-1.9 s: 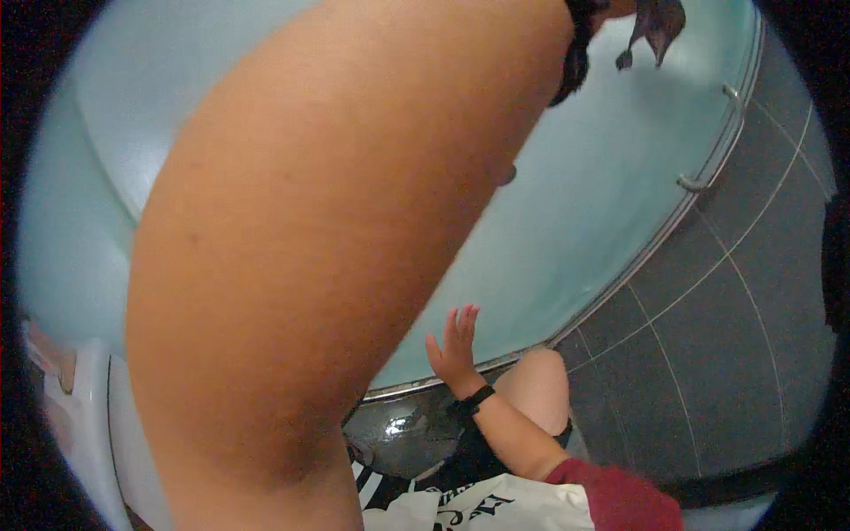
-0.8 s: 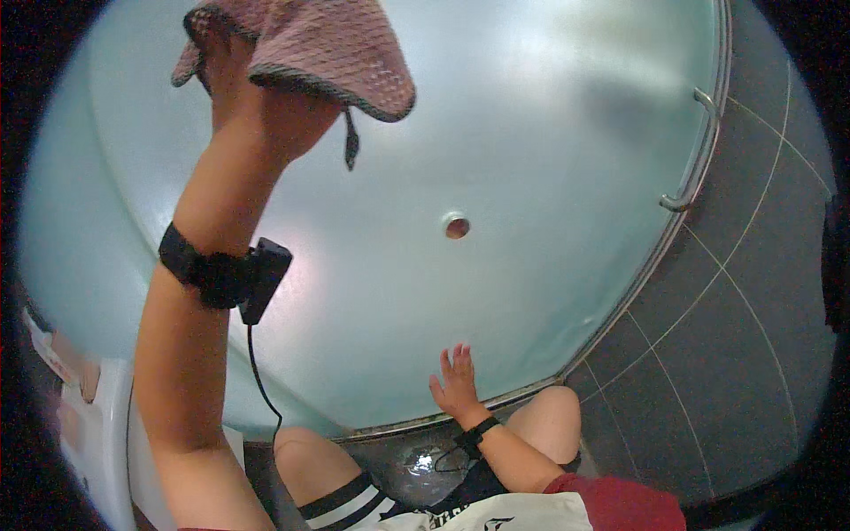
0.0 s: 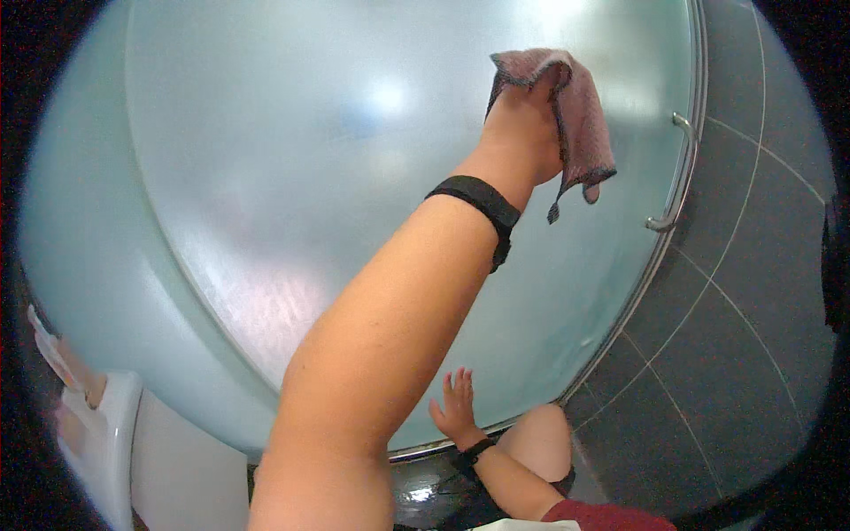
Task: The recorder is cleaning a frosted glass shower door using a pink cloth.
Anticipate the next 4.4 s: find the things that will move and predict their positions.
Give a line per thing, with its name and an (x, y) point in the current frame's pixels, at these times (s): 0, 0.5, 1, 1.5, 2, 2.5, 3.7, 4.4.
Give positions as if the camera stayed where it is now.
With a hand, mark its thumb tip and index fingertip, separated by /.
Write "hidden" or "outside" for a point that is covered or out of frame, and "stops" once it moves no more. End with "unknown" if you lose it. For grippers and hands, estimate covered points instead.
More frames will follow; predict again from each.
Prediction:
pink cloth with dark trim: (568, 101) (476, 111) (426, 110) (430, 98) (353, 41) (152, 49) (222, 183) (476, 132)
left hand: (574, 124)/(568, 79) (447, 223)/(446, 192) (395, 207)/(381, 169) (420, 54)/(400, 6) outside (142, 68)/(141, 47) (240, 205)/(231, 163) (483, 183)/(487, 149)
right hand: (431, 402)/(446, 373) (429, 393)/(447, 360) (418, 417)/(430, 384) (420, 412)/(429, 381) (402, 417)/(411, 384) (400, 420)/(411, 385) (406, 411)/(422, 379) (397, 412)/(412, 381)

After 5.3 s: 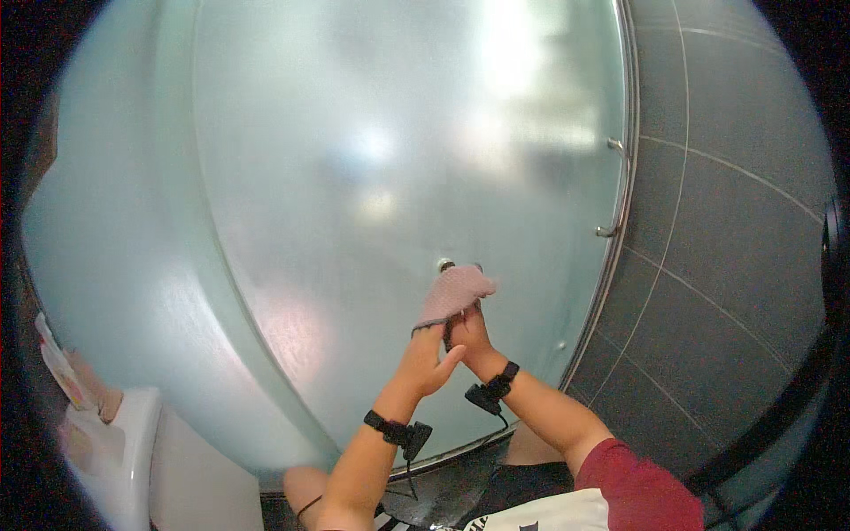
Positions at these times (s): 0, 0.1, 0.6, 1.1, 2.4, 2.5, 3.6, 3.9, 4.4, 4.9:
pink cloth with dark trim: (454, 292) (440, 277) (421, 168) (542, 74) outside outside outside (123, 46) (177, 19) outside
left hand: (461, 349)/(456, 317) (441, 353)/(422, 317) (421, 400)/(416, 379) (370, 410)/(358, 394) (313, 396)/(312, 394) (308, 395)/(307, 393) (173, 371)/(168, 362) (176, 354)/(171, 345) (191, 382)/(189, 379) (182, 374)/(187, 380)
right hand: (452, 305)/(451, 286) (433, 291)/(441, 262) (422, 138)/(417, 108) (537, 31)/(562, 38) (491, 2)/outside (498, 2)/outside (168, 7)/outside (115, 55)/(122, 31) (161, 38)/(170, 10) outside

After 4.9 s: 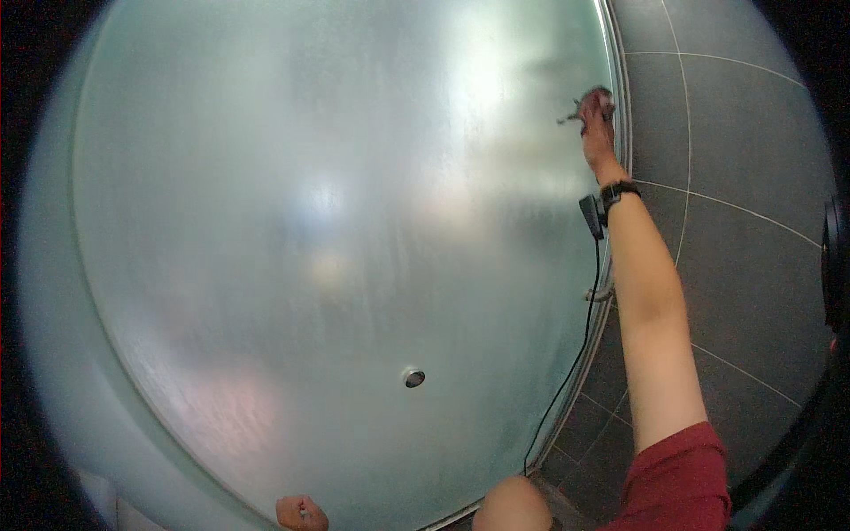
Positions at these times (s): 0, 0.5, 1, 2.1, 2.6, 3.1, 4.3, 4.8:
pink cloth with dark trim: (595, 105) (518, 54) (169, 239) (608, 202) (320, 225) (259, 327) (513, 261) (292, 350)
right hand: (584, 99)/(587, 83) (516, 60)/(543, 34) (113, 260)/(99, 196) (592, 194)/(599, 175) (314, 240)/(317, 180) (231, 377)/(192, 340) (487, 260)/(500, 247) (285, 375)/(256, 341)

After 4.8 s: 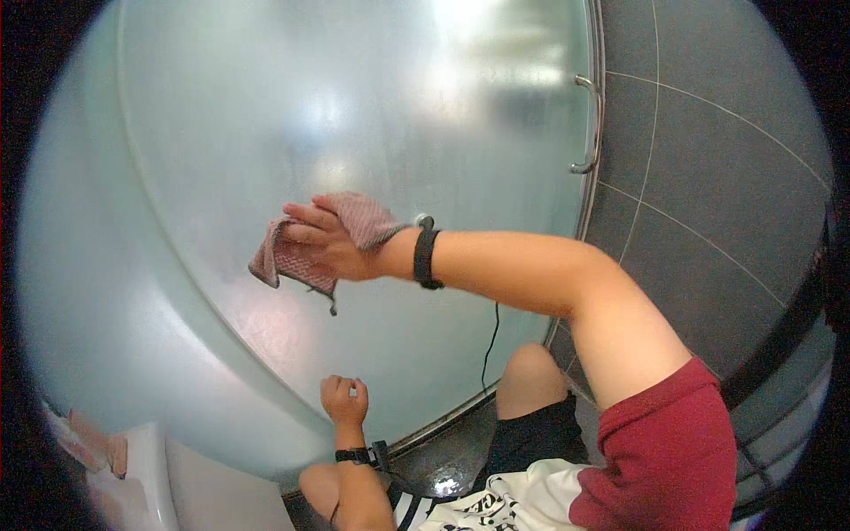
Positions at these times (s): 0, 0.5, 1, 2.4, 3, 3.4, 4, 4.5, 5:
pink cloth with dark trim: (323, 239) (546, 128) (502, 179) (420, 262) (439, 268) (439, 159) (305, 325) (394, 300) (566, 196)
right hand: (320, 260)/(293, 240) (532, 135)/(536, 113) (498, 183)/(504, 160) (384, 278)/(394, 248) (415, 290)/(416, 254) (412, 175)/(423, 132) (291, 352)/(263, 334) (394, 319)/(383, 302) (546, 209)/(553, 195)

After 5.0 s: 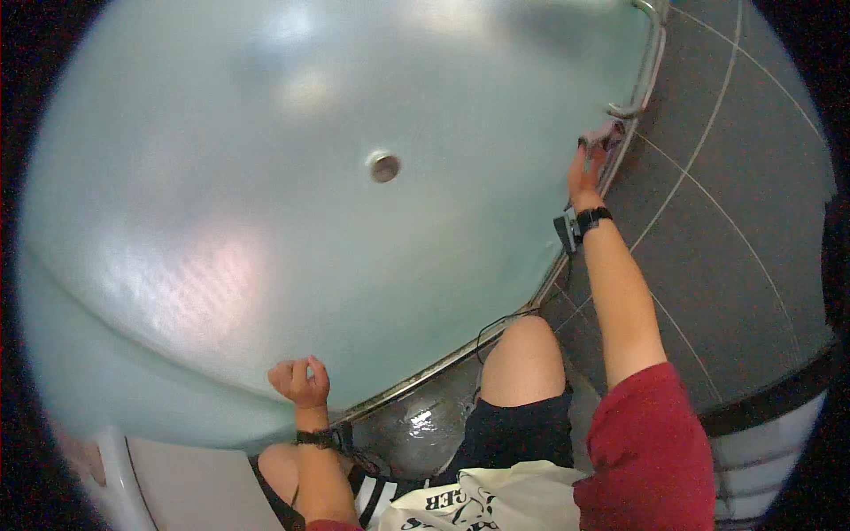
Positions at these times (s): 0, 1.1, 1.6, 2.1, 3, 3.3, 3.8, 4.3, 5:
pink cloth with dark trim: (604, 138) (280, 304) (265, 349) (390, 315) (560, 234) (522, 256) (352, 318) (289, 354) (526, 261)
left hand: (312, 355)/(311, 365) (302, 353)/(284, 330) (272, 355)/(255, 349) (352, 376)/(336, 357) (286, 369)/(284, 365) (293, 361)/(293, 355) (262, 360)/(269, 359) (217, 386)/(200, 383) (240, 358)/(188, 384)
right hand: (578, 148)/(589, 133) (263, 349)/(255, 308) (287, 380)/(268, 344) (395, 315)/(418, 280) (556, 231)/(563, 238) (521, 261)/(528, 264) (334, 325)/(343, 330) (276, 375)/(253, 359) (517, 253)/(535, 247)

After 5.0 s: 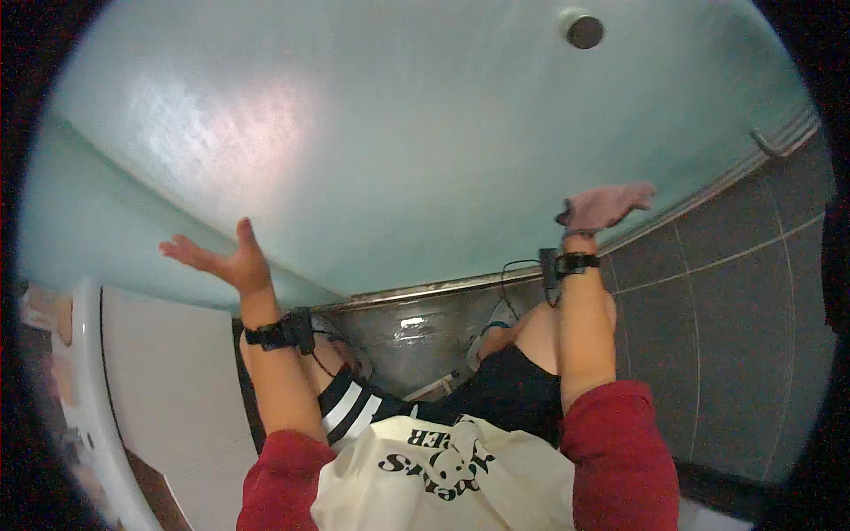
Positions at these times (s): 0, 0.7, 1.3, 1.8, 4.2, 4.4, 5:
pink cloth with dark trim: (603, 208) (578, 211) (261, 34) (295, 199) (308, 239) (331, 244) (626, 206)
left hand: (249, 213)/(173, 238) (264, 213)/(183, 231) (238, 243)/(196, 218) (225, 246)/(199, 210) (240, 214)/(188, 214) (246, 208)/(194, 203) (234, 218)/(181, 220)
right hand: (598, 195)/(617, 198) (564, 206)/(596, 205) (237, 73)/(203, 24) (275, 225)/(242, 198) (308, 211)/(306, 222) (330, 204)/(333, 206) (641, 176)/(639, 180)

